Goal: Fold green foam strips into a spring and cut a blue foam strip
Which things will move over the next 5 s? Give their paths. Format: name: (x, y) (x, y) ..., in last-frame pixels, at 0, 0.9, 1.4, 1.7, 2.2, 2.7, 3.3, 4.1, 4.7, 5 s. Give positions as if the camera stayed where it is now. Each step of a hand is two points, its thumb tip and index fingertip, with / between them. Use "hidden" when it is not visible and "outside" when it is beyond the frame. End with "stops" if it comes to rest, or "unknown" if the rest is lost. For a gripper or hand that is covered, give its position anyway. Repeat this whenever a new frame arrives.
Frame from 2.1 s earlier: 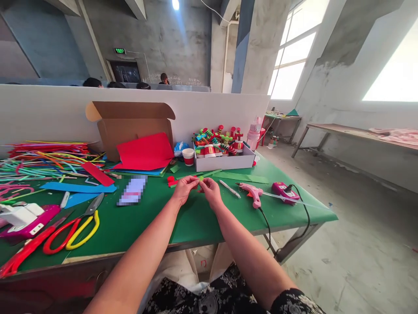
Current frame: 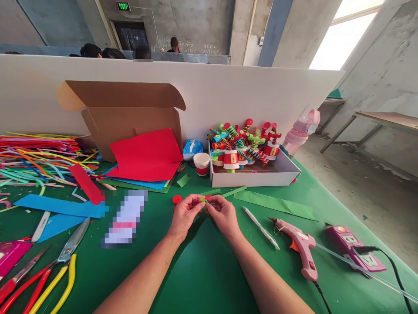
left hand: (207, 202)/(205, 199) (203, 207)/(201, 189) (202, 206)/(203, 203) (198, 202)/(198, 200) (198, 203)/(199, 198) (197, 203)/(204, 195) (205, 204)/(202, 202) (206, 204)/(200, 205) (206, 204)/(206, 202) (205, 205)/(203, 205)
right hand: (204, 203)/(205, 202) (209, 201)/(208, 197) (206, 205)/(205, 199) (212, 200)/(209, 196) (220, 187)/(210, 196) (209, 203)/(205, 202) (209, 203)/(206, 199) (204, 203)/(202, 202) (204, 205)/(207, 203) (203, 206)/(205, 204)

